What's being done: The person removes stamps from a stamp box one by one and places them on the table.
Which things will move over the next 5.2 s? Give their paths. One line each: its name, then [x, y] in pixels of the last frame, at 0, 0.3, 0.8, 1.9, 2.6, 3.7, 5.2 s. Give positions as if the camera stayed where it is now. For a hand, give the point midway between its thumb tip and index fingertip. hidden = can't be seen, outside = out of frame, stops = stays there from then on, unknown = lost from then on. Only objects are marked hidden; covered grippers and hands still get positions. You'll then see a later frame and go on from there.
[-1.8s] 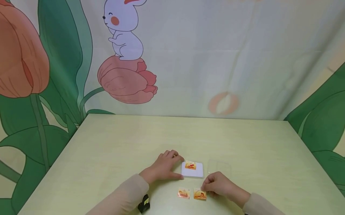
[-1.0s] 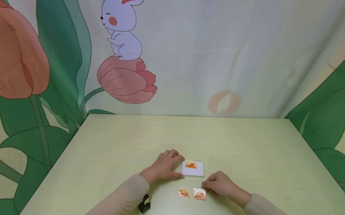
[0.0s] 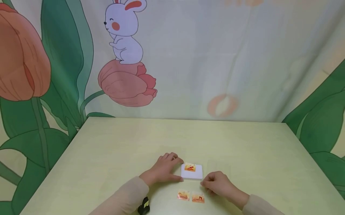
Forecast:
right hand: [195, 177] [194, 173] [193, 167] [187, 159] [186, 159] stops

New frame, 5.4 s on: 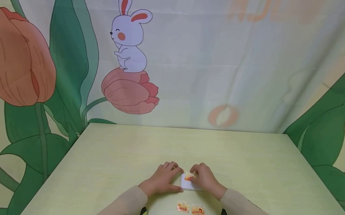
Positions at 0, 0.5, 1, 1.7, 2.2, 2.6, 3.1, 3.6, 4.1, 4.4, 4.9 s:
yellow stamp with red streak picture: [190, 177] [190, 177] [190, 177] [191, 178] [192, 177] [192, 176] [193, 176] [197, 178] [201, 180] [204, 184] [210, 191]
right hand: [185, 169] [185, 169] [186, 168] [187, 167] [187, 166] [188, 165] [189, 164] [193, 166] [197, 170] [199, 172] [204, 179]

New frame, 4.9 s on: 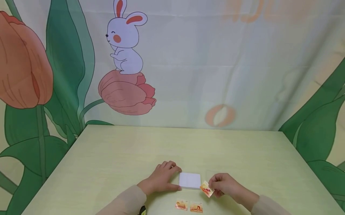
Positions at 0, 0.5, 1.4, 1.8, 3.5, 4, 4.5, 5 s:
yellow stamp with red streak picture: [207, 189] [211, 197] [215, 202] [214, 204] stops
right hand: [202, 178] [205, 185] [209, 191] [208, 190] [209, 186] [209, 185] [207, 181] [207, 176]

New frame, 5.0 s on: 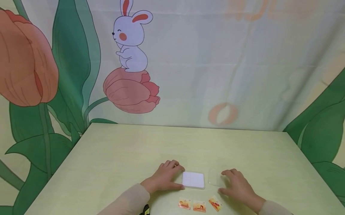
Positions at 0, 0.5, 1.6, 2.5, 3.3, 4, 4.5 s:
clear plastic box lid: [220, 178] [220, 178] [220, 177] [220, 177] [217, 177] [213, 175] [205, 175]
right hand: [211, 174] [211, 170] [209, 169] [209, 171] [207, 170] [205, 166] [198, 167]

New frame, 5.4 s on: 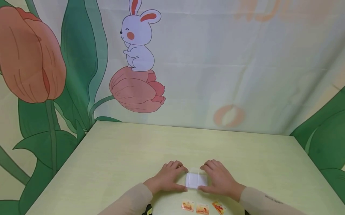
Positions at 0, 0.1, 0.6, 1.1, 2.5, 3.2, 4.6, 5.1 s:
right hand: [193, 170] [192, 170] [190, 171] [189, 173] [188, 174] [187, 175] [193, 176] [195, 176]

